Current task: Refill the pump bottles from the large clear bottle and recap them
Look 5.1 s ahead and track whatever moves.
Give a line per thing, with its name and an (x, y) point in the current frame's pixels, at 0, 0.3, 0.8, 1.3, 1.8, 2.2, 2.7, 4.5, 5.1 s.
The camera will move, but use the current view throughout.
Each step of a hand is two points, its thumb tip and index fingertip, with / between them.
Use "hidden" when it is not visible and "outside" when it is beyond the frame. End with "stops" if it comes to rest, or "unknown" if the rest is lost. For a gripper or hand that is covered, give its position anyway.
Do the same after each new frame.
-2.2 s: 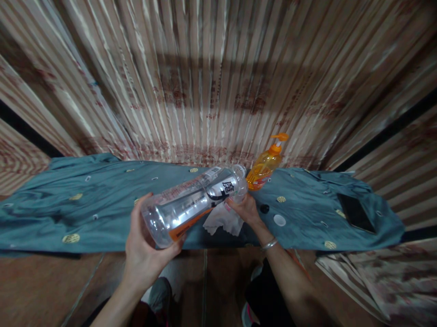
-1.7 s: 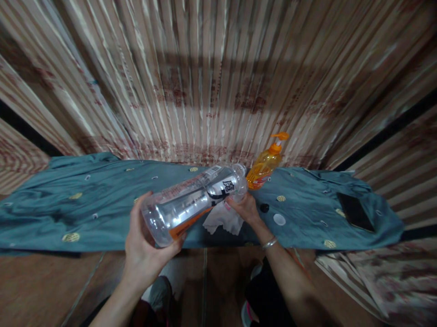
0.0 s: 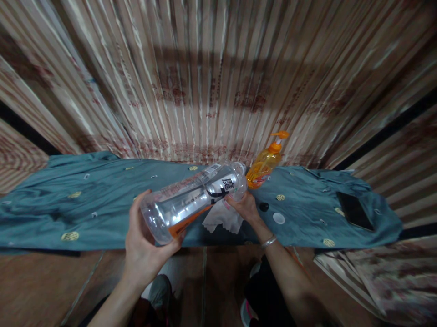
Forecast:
large clear plastic bottle with silver and orange label: (190, 201) (191, 201) (190, 200) (190, 200) (190, 199) (190, 198) (191, 197) (194, 191) (194, 193)
left hand: (183, 229)/(150, 192) (184, 228)/(151, 192) (182, 229)/(146, 192) (182, 225)/(147, 195) (181, 227)/(148, 195) (181, 226)/(148, 193) (181, 224)/(149, 192) (185, 217)/(158, 187) (181, 219)/(152, 190)

